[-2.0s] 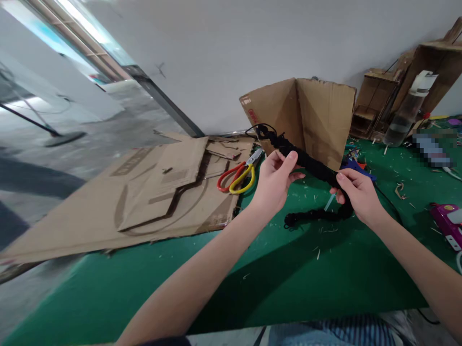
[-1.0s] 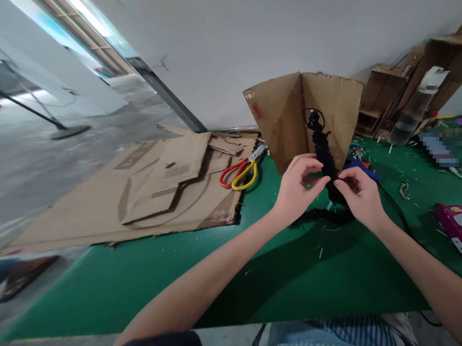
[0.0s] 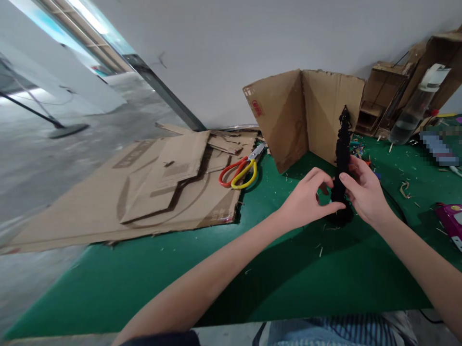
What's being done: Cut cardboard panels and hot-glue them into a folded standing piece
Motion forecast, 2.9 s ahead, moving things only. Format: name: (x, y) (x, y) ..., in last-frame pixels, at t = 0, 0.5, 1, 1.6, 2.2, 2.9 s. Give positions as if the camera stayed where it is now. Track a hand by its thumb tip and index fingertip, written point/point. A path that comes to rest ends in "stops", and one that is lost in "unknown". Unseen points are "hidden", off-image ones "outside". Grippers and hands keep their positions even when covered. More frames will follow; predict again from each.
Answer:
black yarn bundle: (339, 187) (340, 188) (341, 188) (332, 179) (320, 171) (319, 188)
left hand: (346, 209)/(332, 193) (334, 191)/(335, 192) (321, 167)/(315, 172) (338, 187)/(337, 173) (317, 162)/(307, 164) (313, 161)/(333, 154)
right hand: (340, 174)/(343, 156) (341, 174)/(347, 157) (347, 171)/(344, 157) (331, 186)/(332, 172) (324, 201)/(317, 201) unknown

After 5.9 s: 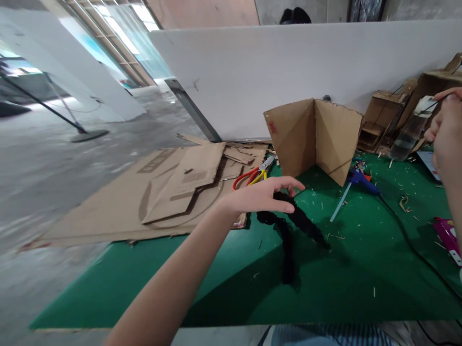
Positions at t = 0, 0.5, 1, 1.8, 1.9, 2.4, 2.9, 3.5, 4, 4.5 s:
black yarn bundle: (287, 213) (252, 194) (235, 189) (245, 194) (247, 194) (245, 194) (245, 189) (248, 198) (235, 186) hidden
left hand: (295, 208)/(304, 191) (262, 180)/(267, 178) (235, 169)/(231, 163) (253, 174)/(250, 168) (252, 177)/(249, 171) (252, 180)/(242, 174) (238, 175)/(236, 170) (229, 180)/(230, 176) (223, 163)/(221, 169) unknown

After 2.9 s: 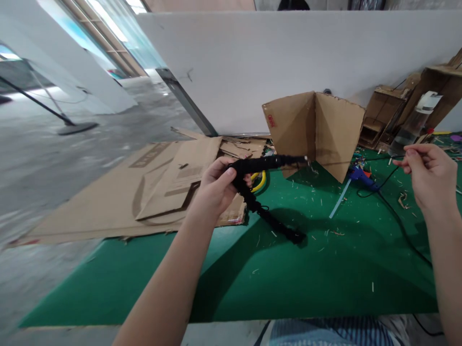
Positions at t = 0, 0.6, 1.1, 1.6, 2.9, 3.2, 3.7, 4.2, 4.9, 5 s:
black yarn bundle: (243, 185) (246, 195) (232, 182) hidden (288, 199) (298, 206) (280, 198) (259, 202) (268, 203) (268, 203)
left hand: (236, 171)/(233, 166) (226, 175)/(228, 172) (220, 158)/(218, 164) unknown
right hand: (405, 153)/(403, 149) (417, 156)/(415, 153) (428, 162)/(426, 157) outside (299, 194)/(294, 202) (301, 173)/(295, 182) (316, 172)/(315, 178) (319, 157)/(314, 164) (328, 198)/(325, 199) (331, 197)/(327, 195)

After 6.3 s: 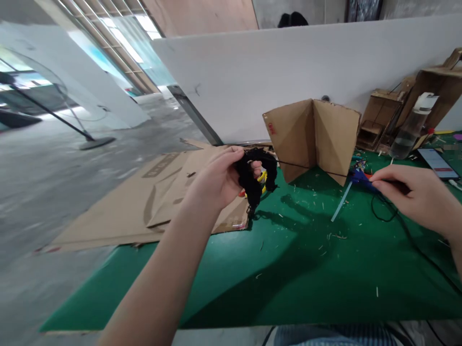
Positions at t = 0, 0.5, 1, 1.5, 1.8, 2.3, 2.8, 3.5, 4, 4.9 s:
black yarn bundle: (254, 171) (290, 219) (282, 215) (275, 180) (281, 176) (277, 171) (269, 172) (282, 196) (262, 184) (298, 198)
left hand: (245, 155)/(241, 154) (273, 182)/(270, 166) (309, 239)/(313, 220) (288, 175)/(285, 176) (289, 149)/(290, 157) (279, 146)/(277, 148) (279, 157)/(266, 157) (289, 197)/(290, 198) (268, 184)/(269, 183) (302, 203)/(299, 191)
right hand: (375, 187)/(369, 189) (353, 237)/(352, 245) (361, 230)/(361, 237) (366, 226)/(366, 233) (345, 258)/(344, 266) (352, 264)/(347, 268) (428, 203)/(435, 214) (451, 186)/(456, 191) (441, 190)/(448, 193) (315, 193)/(308, 197)

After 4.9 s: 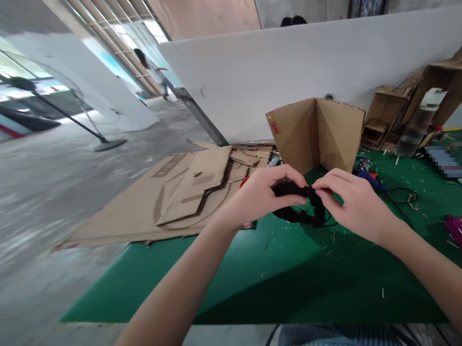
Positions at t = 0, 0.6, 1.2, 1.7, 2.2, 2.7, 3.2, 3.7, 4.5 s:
black yarn bundle: (302, 197) (307, 199) (316, 219) (289, 223) (282, 220) (275, 217) (274, 218) (280, 217) (284, 195)
red and yellow handled scissors: (258, 175) (258, 175) (258, 175) (258, 175) (259, 179) (269, 183) (266, 178) (314, 179) (332, 215)
left hand: (307, 202)/(303, 190) (309, 199)/(303, 188) (333, 218)/(328, 218) (310, 216)/(307, 215) unknown
right hand: (320, 193)/(312, 196) (331, 189)/(327, 197) (337, 203)/(337, 211) (323, 206)/(325, 209) (252, 189)/(255, 186) (260, 186)/(276, 176) (273, 188)/(276, 173) (314, 194)/(316, 177) (337, 217)/(327, 231)

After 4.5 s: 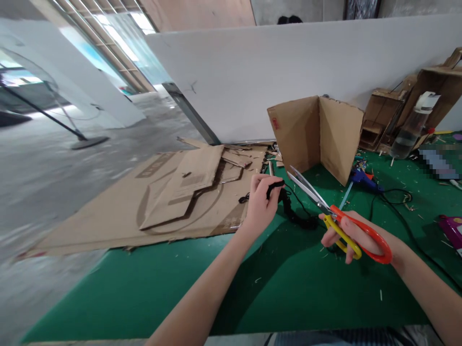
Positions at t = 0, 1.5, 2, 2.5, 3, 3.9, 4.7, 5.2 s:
black yarn bundle: (280, 196) (281, 198) (279, 197) (280, 199) (281, 202) (283, 205) (285, 206) (275, 195)
red and yellow handled scissors: (334, 217) (328, 224) (328, 221) (329, 223) (328, 222) (330, 223) (331, 222) (340, 215)
left hand: (275, 186)/(281, 181) (278, 187)/(280, 183) (277, 187)/(279, 183) (278, 188)/(281, 185) (278, 191)/(284, 187) (282, 195)/(289, 191) (281, 196)/(289, 193) (272, 184)/(268, 165)
right hand: (336, 219)/(325, 233) (319, 218)/(318, 240) (318, 222)/(321, 244) (323, 220)/(315, 235) (328, 217)/(315, 232) (329, 215)/(318, 236) (323, 218)/(321, 239) (328, 215)/(328, 231)

